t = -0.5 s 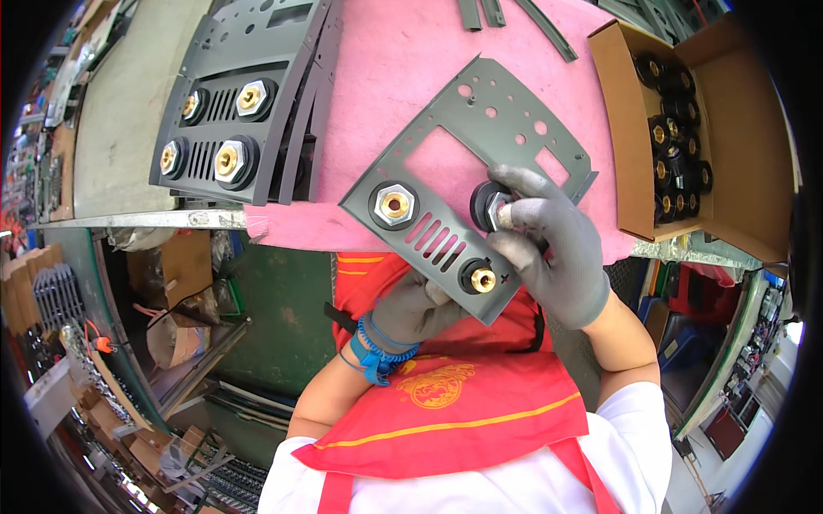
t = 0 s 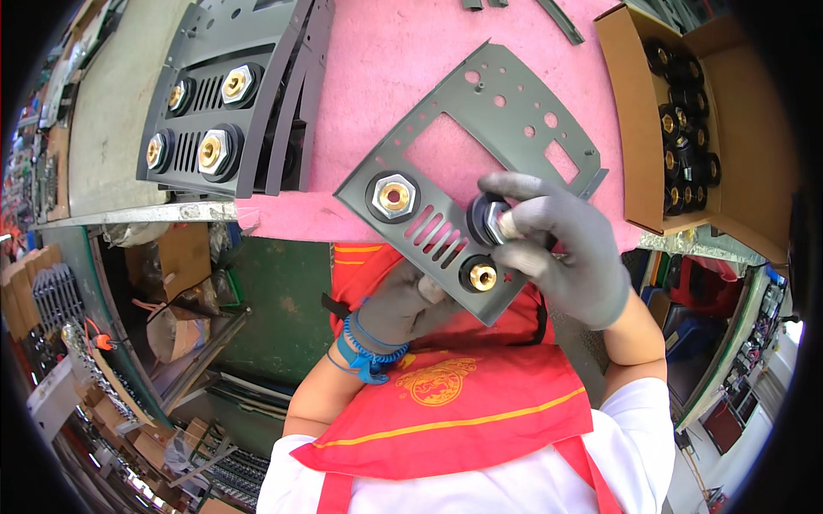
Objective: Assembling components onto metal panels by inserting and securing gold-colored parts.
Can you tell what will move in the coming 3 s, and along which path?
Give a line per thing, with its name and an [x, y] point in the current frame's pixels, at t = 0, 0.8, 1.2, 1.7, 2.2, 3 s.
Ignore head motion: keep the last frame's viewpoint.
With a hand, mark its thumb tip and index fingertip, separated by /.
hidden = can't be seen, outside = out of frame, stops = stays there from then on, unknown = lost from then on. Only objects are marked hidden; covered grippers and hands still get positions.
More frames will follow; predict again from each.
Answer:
gray metal panel with brass sockets: [471, 173] [480, 168] [479, 168] [480, 167] [526, 136] [198, 29]
silver hex nut with black collar: [490, 220] [480, 259] [481, 255] [488, 253] [533, 249] hidden
left hand: [434, 284]/[471, 248] [460, 277]/[484, 247] [459, 270]/[482, 247] [459, 273]/[482, 246] [517, 280]/[510, 250] [151, 150]/[167, 114]
right hand: [497, 250]/[514, 217] [511, 295]/[502, 262] [503, 283]/[490, 244] [521, 333]/[573, 284] [568, 207]/[556, 137] [222, 59]/[205, 49]

